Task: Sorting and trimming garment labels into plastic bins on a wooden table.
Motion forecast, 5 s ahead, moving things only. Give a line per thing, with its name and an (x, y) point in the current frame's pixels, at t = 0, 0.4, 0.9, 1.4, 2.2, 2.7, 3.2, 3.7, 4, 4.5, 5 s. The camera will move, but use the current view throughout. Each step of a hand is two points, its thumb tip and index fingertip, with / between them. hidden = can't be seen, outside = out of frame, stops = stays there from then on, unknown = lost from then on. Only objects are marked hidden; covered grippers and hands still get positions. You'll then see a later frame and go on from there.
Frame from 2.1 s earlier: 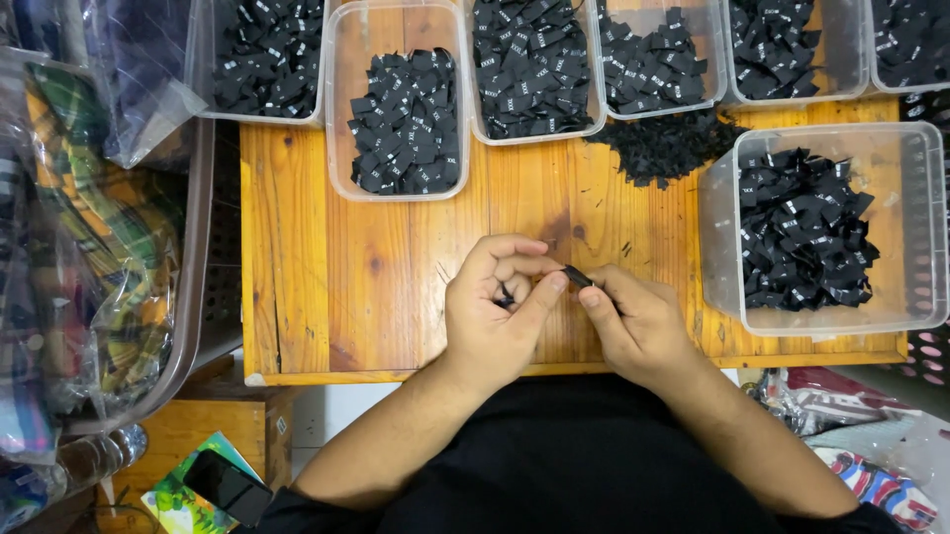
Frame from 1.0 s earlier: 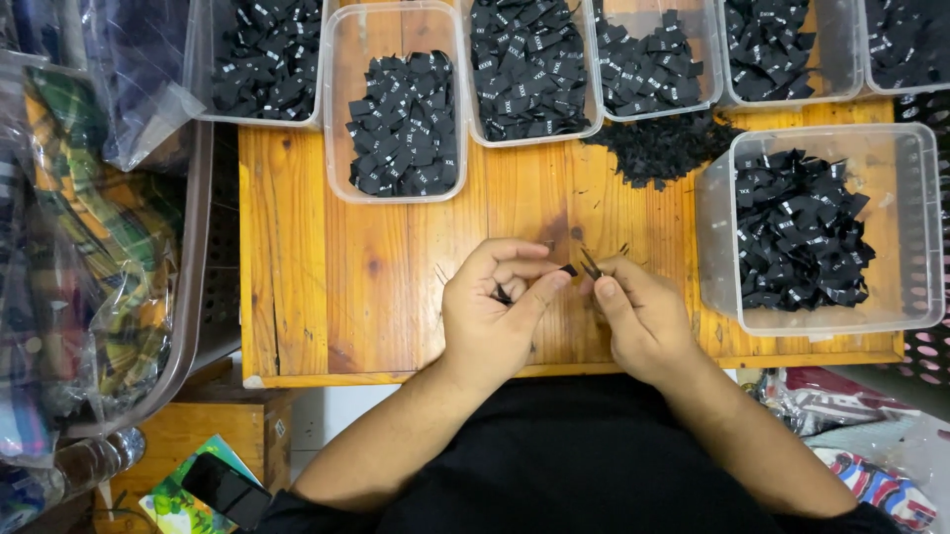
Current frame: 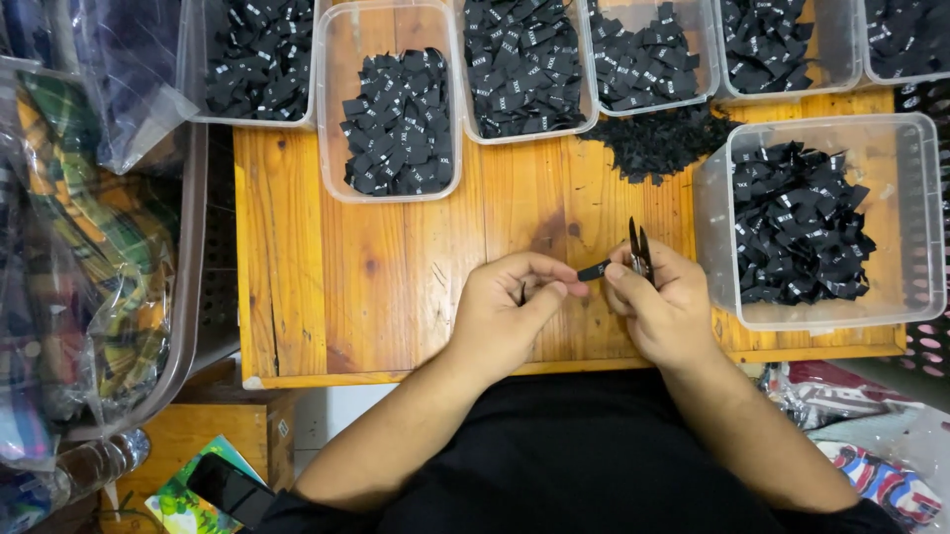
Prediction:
black thread snips: (641, 255) (628, 263) (621, 272) (627, 267) (628, 263) (581, 275) stops
small black garment label: (594, 271) (578, 269) (570, 272) (572, 268) (578, 268) (564, 264) (561, 264) (565, 267) stops
left hand: (566, 286)/(580, 275) (575, 279)/(569, 268) (569, 276)/(560, 268) (571, 276)/(568, 260) (574, 273)/(576, 260) (557, 266)/(558, 257) (551, 267)/(553, 258) (559, 271)/(559, 262) stops
right hand: (609, 267)/(604, 267) (597, 269)/(587, 260) (586, 279)/(584, 267) (586, 272)/(585, 259) (613, 266)/(593, 267) (592, 281)/(572, 307) (589, 281)/(572, 300) (586, 283)/(572, 299) (589, 281)/(576, 302) (588, 284)/(580, 307) (584, 284)/(580, 309)

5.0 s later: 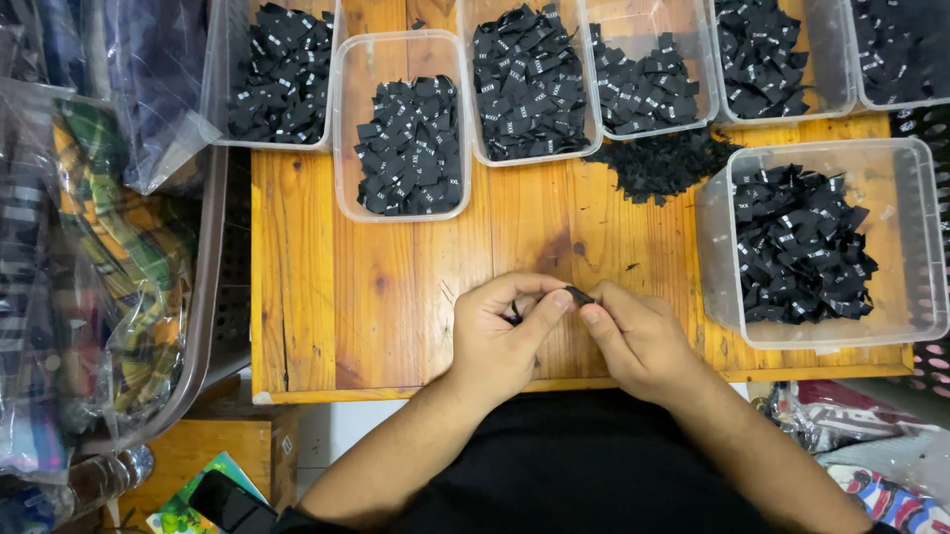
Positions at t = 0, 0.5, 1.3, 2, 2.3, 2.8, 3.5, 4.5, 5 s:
black thread snips: (582, 298) (586, 290) (648, 263) (641, 259) (642, 264) (645, 308) (611, 310) (632, 290) (593, 290)
small black garment label: (572, 291) (571, 283) (596, 283) (539, 255) hidden hidden hidden hidden hidden
small black garment label: hidden hidden hidden hidden hidden (551, 317) (552, 287) (577, 276) (576, 282)
small black garment label: (514, 314) (512, 310) (526, 312) (486, 299) (509, 310) (546, 327) (547, 280) (524, 301) (524, 297)
left hand: (569, 289)/(569, 282) (565, 289)/(564, 282) (568, 291)/(581, 273) (527, 269)/(527, 266) (406, 195)/(412, 207) (529, 255)/(595, 273) (522, 264)/(579, 237) (576, 286)/(572, 273) (575, 281)/(575, 279)
right hand: (588, 303)/(585, 327) (601, 293)/(585, 324) (616, 276)/(610, 281) (633, 274)/(612, 250) (629, 282)/(611, 261) (597, 315)/(596, 286) (567, 306)/(574, 306) (653, 287)/(608, 276) (605, 300)/(580, 314)

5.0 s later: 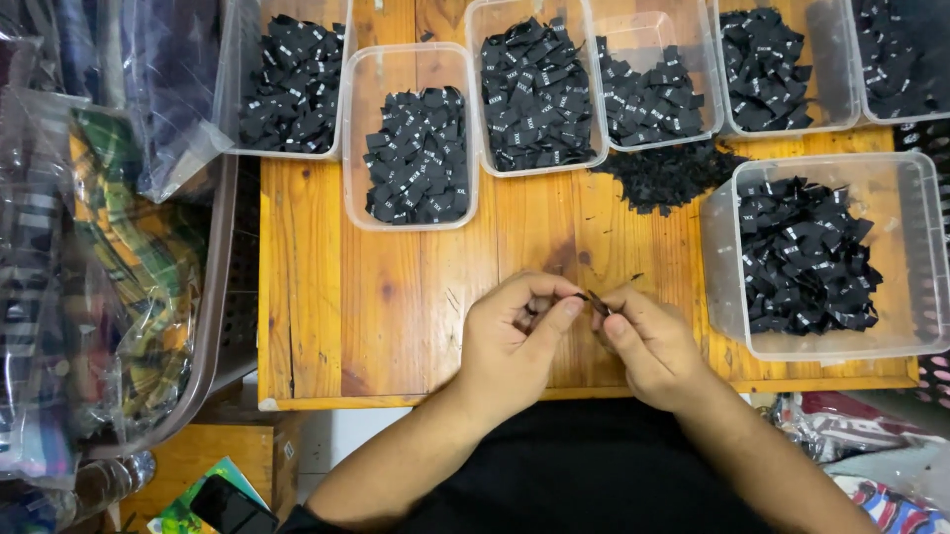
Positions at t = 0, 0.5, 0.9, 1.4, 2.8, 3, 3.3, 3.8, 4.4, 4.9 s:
black thread snips: (598, 304) (595, 307) (594, 306) (593, 308) (652, 287) (661, 277) (655, 278) (636, 293) (635, 298) (635, 301)
small black garment label: (582, 297) (585, 299) (585, 301) (584, 301) (596, 301) (605, 296) (602, 300) (583, 296) (576, 306) (589, 307)
left hand: (580, 296)/(581, 294) (579, 300)/(580, 295) (578, 301)/(580, 299) (577, 302)/(579, 300) (572, 300)/(589, 282) (555, 298)/(580, 279) (561, 312)/(592, 282) (579, 305)/(593, 272) (570, 303)/(567, 284) (586, 316)/(585, 294)
right hand: (610, 314)/(585, 327) (605, 308)/(586, 325) (604, 308)/(585, 325) (602, 306)/(584, 323) (612, 292)/(606, 294) (623, 285)/(618, 289) (619, 290)/(614, 294) (594, 305)/(592, 288) (596, 306)/(593, 296) (594, 310)/(596, 304)

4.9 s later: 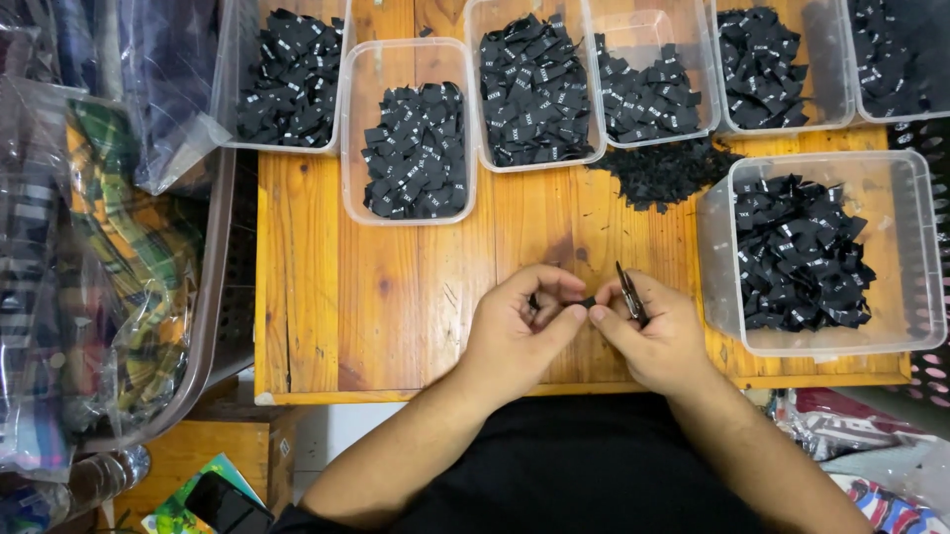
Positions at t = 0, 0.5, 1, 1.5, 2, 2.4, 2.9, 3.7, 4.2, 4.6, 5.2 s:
black thread snips: (631, 297) (631, 295) (633, 296) (597, 290) (585, 297) stops
small black garment label: (585, 303) (590, 307) (597, 310) (568, 286) stops
left hand: (582, 311)/(581, 288) (589, 318)/(587, 309) (593, 314)/(594, 314) (558, 290)/(564, 284) (571, 288)/(572, 278) stops
right hand: (590, 305)/(592, 299) (594, 306)/(594, 301) (603, 310)/(599, 314) (607, 304)/(580, 317) stops

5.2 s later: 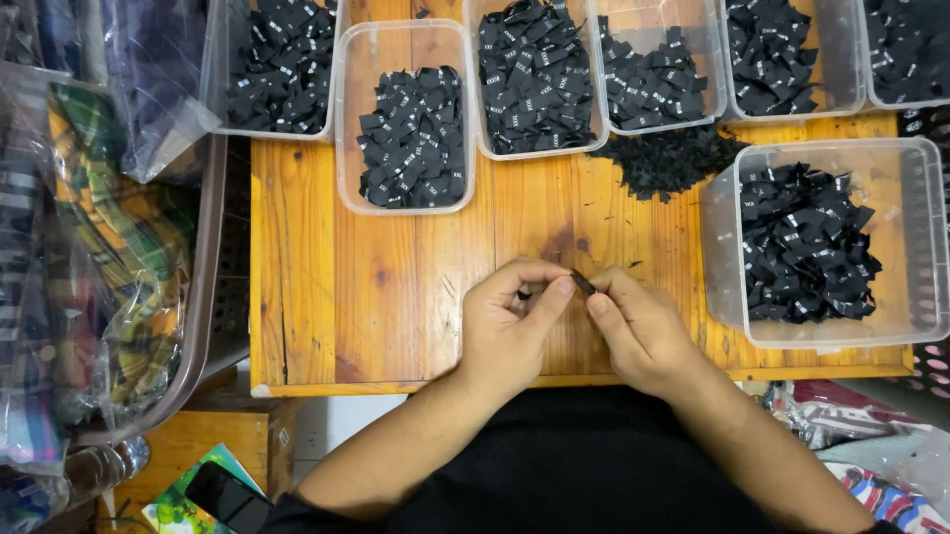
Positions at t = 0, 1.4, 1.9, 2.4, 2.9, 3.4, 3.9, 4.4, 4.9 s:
black thread snips: (585, 283) (606, 268) (604, 272) (631, 297) (629, 293) (651, 272) (652, 273) (644, 283) (594, 274)
small black garment label: (573, 274) (553, 264) hidden hidden hidden hidden hidden hidden hidden
small black garment label: (522, 294) (505, 292) (531, 297) (558, 302) (577, 291) (594, 281) (599, 284) (596, 280) (579, 269)
left hand: (572, 279)/(572, 274) (549, 271)/(549, 241) (408, 162)/(396, 122) (550, 261)/(571, 222) (595, 276)/(607, 227) (591, 299)/(597, 267) (590, 301)/(595, 275) (590, 288)/(597, 276) (573, 269)/(578, 251)
right hand: (599, 289)/(581, 306) (620, 278)/(591, 299) (620, 284)/(591, 304) (585, 307)/(590, 276) (592, 290)/(593, 288) (607, 276)/(607, 274) (614, 286)/(607, 271) (601, 280)/(602, 272) (608, 289)/(584, 303)

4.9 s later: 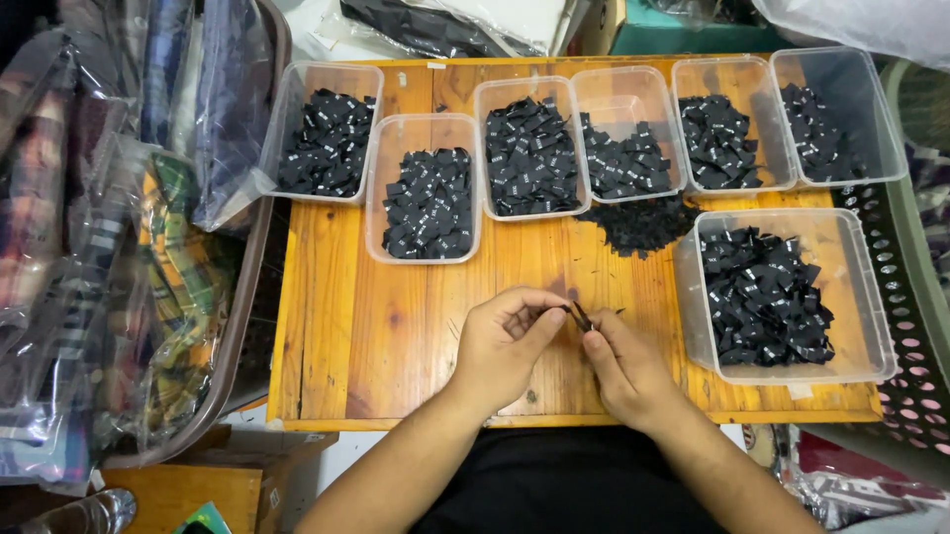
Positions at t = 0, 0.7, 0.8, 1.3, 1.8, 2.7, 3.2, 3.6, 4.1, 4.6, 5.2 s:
black thread snips: (582, 317) (580, 321) (580, 321) (580, 322) (584, 320) (625, 339) (632, 341) (624, 329) (612, 333) (632, 319) (630, 327)
small black garment label: (567, 309) (571, 312) (571, 313) (571, 313) (573, 312) (587, 323) (591, 326) (585, 314) (577, 326) (583, 324) (585, 327)
left hand: (561, 308)/(566, 293) (566, 317)/(568, 304) (567, 318)/(569, 305) (569, 320)/(571, 307) (568, 315)/(570, 302) (576, 326)/(584, 302) (580, 333)/(590, 311) (579, 323)/(587, 298) (581, 325)/(585, 302) (574, 329)/(570, 316) (584, 334)/(586, 316)
right hand: (594, 330)/(574, 344) (591, 328)/(573, 345) (591, 327)/(573, 342) (592, 325)/(577, 349) (597, 323)/(579, 351) (584, 340)/(588, 325) (586, 336)/(588, 328) (580, 331)/(583, 319) (582, 349)/(583, 347) (599, 331)/(590, 324) (587, 330)/(587, 326)

